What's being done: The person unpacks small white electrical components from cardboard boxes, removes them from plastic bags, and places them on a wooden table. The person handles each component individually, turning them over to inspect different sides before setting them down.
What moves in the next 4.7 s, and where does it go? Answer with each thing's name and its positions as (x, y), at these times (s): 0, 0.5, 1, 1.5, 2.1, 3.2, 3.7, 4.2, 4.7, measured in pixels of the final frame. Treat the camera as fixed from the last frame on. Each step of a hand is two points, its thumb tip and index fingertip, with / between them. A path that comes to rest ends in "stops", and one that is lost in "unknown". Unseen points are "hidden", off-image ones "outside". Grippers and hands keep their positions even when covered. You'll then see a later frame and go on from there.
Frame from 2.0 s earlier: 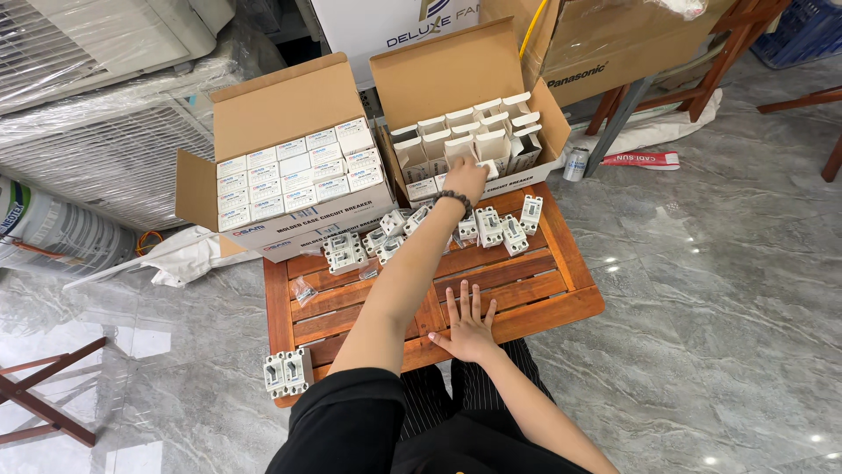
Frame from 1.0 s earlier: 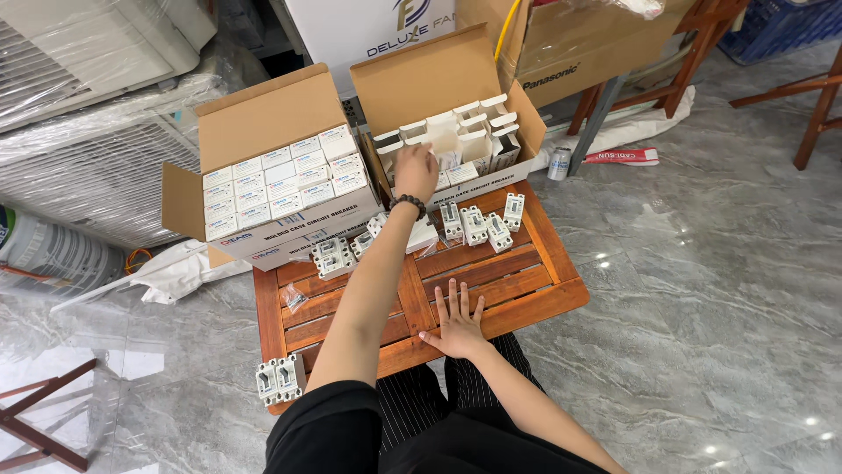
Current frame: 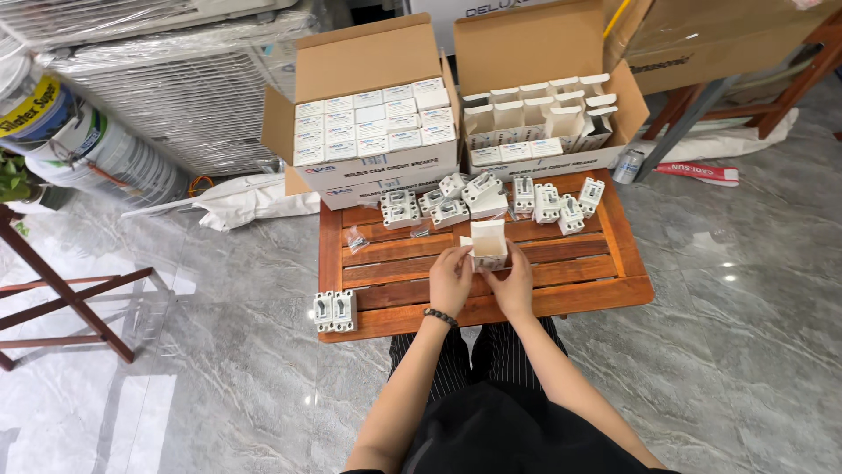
small white product box: (488, 246) (490, 245) (489, 224) stops
white circuit breaker: (450, 212) (450, 212) (443, 218) (446, 227) (449, 250) (457, 290) (456, 288) (465, 284) (466, 287)
left hand: (466, 257)/(471, 246) (478, 260)/(479, 243) (430, 226)/(430, 212) (447, 228)/(437, 227) (437, 250)/(435, 250) (432, 281)/(437, 275) (425, 281)/(436, 272) (454, 302)/(444, 270) (459, 303)/(450, 272)
right hand: (478, 267)/(507, 238) (487, 261)/(510, 234) (494, 265)/(514, 238) (496, 264)/(516, 239) (488, 267)/(499, 246) (473, 301)/(472, 271) (475, 294)/(474, 267) (470, 293)/(478, 259) (461, 285)/(474, 259)

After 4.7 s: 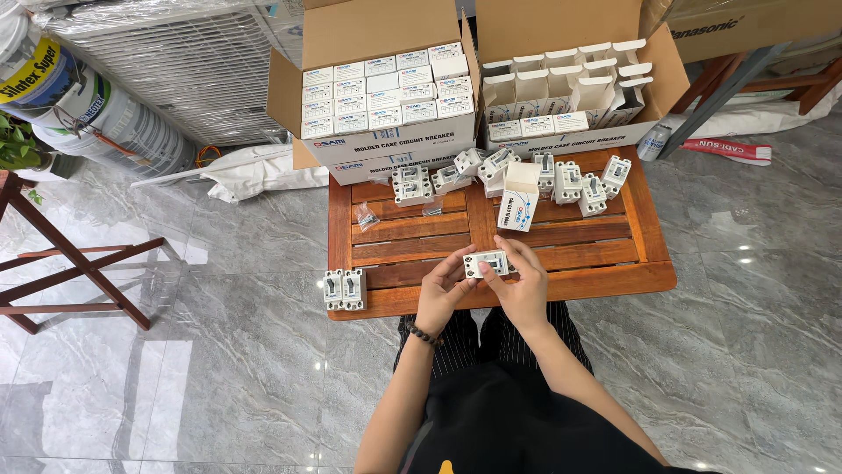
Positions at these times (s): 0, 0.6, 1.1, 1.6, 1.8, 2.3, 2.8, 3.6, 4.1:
left hand: (478, 280)/(470, 248) (473, 280)/(466, 248) (464, 276)/(457, 244) (472, 277)/(464, 247) (474, 278)/(465, 243) (471, 273)/(465, 248) (480, 281)/(468, 250) (490, 282)/(480, 263) (495, 287)/(475, 249)
right hand: (481, 262)/(496, 236) (495, 261)/(496, 239) (484, 278)/(494, 239) (496, 275)/(506, 230) (495, 276)/(509, 234) (497, 279)/(523, 235) (513, 264)/(518, 255) (513, 252)/(495, 248) (508, 253)/(492, 247)

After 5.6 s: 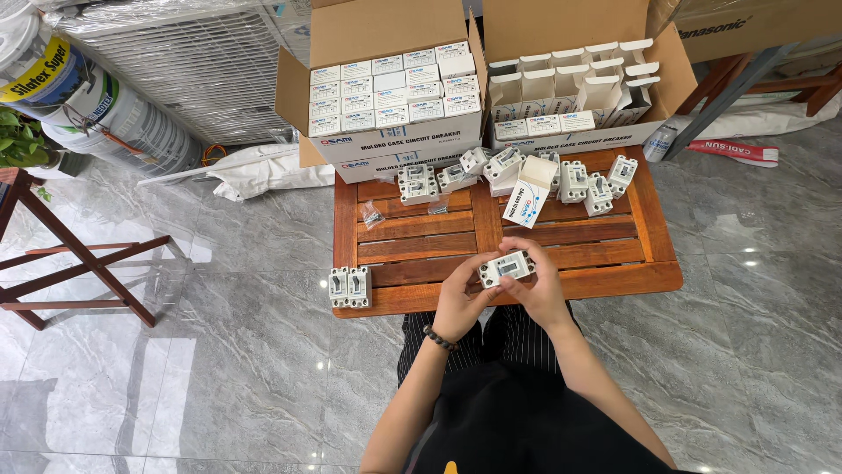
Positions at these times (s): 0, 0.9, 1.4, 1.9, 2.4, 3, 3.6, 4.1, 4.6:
small white product box: (529, 196) (529, 196) (529, 196) (526, 196) (501, 219) (503, 240) stops
white circuit breaker: (507, 269) (498, 267) (496, 267) (492, 270) (486, 251) (490, 234) (497, 233) (495, 239) (491, 242)
left hand: (502, 287)/(494, 256) (490, 280)/(484, 251) (488, 284)/(480, 260) (483, 285)/(475, 262) (476, 267)/(467, 240) (486, 245)/(486, 222) (492, 245)/(498, 219) (488, 254)/(495, 232) (477, 264)/(476, 233)
right hand: (500, 276)/(505, 241) (523, 259)/(501, 242) (531, 230)/(531, 222) (531, 210)/(540, 182) (508, 245)/(508, 230) (502, 255)/(513, 223) (501, 256)/(510, 228) (501, 258)/(508, 229) (521, 209)/(518, 198)

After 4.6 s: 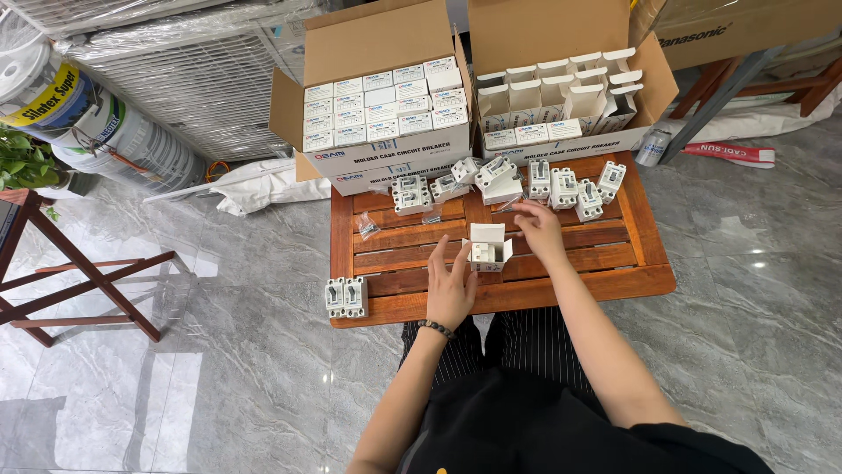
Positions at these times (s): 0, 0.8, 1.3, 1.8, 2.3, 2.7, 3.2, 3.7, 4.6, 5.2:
small clear bag of screws: (508, 205) (525, 210) (499, 266) (485, 255) (492, 275) (491, 277) (495, 268) (496, 267) (492, 272) (486, 270)
left hand: (472, 273)/(469, 243) (461, 271)/(459, 246) (495, 257)/(497, 247) (483, 258)/(473, 261) (496, 273)/(494, 257) (484, 265)/(477, 253) (492, 276)/(488, 268) (494, 277)/(494, 274) (483, 274)/(487, 265) (486, 276)/(479, 257)
right hand: (515, 217)/(511, 206) (530, 210)/(535, 198) (494, 257)/(490, 235) (498, 263)/(500, 246) (488, 280)/(496, 242) (491, 269)/(494, 254) (499, 262)/(500, 248) (504, 264)/(498, 260) (501, 267)/(496, 254) (491, 274)/(487, 263)

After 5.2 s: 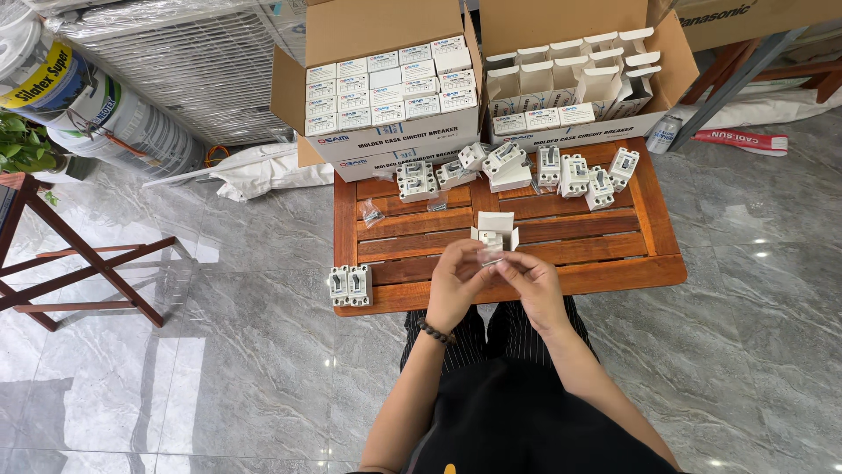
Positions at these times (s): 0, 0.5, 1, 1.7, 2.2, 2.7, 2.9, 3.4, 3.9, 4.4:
small clear bag of screws: (492, 259) (498, 241) hidden hidden hidden hidden hidden hidden hidden hidden
left hand: (492, 265)/(485, 246) (490, 240)/(488, 235) (503, 247)/(504, 244) (485, 243)/(485, 228) (485, 235)/(469, 221) (485, 248)/(487, 229) (487, 254)/(494, 237) (481, 249)/(494, 237) (487, 254)/(497, 244) (485, 297)/(450, 262)
right hand: (497, 263)/(494, 252) (511, 245)/(507, 231) (517, 248)/(516, 230) (519, 241)/(527, 219) (499, 243)/(500, 230) (511, 244)/(509, 224) (513, 245)/(506, 230) (509, 247)/(508, 235) (507, 248)/(506, 242) (495, 255)/(495, 231)

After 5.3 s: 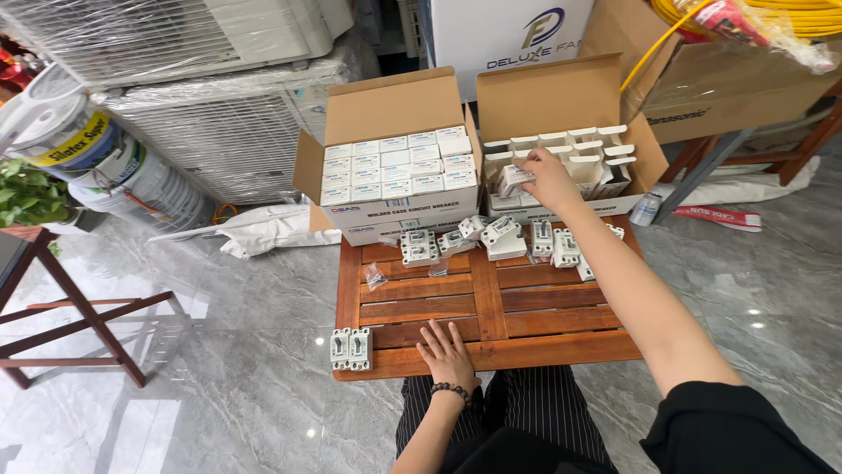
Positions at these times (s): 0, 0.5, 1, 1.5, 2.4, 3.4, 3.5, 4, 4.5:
small white product box: (514, 178) (500, 162) (503, 189) (513, 187) (501, 188) stops
small white product box: (584, 172) (584, 172) (584, 172) (584, 172) (584, 172) (578, 164) (562, 193) (504, 274) (501, 265)
left hand: (483, 378)/(451, 322) (479, 375)/(452, 323) (477, 378)/(451, 327) (466, 364)/(450, 327) (462, 362)/(450, 326) stops
right hand: (520, 186)/(513, 162) (503, 166)/(496, 150) (513, 188)/(505, 184) (506, 195)/(514, 183) (512, 180)/(516, 197) (571, 174)/(576, 187) (554, 206)/(562, 218) (488, 296)/(497, 288) (480, 278)/(493, 280)

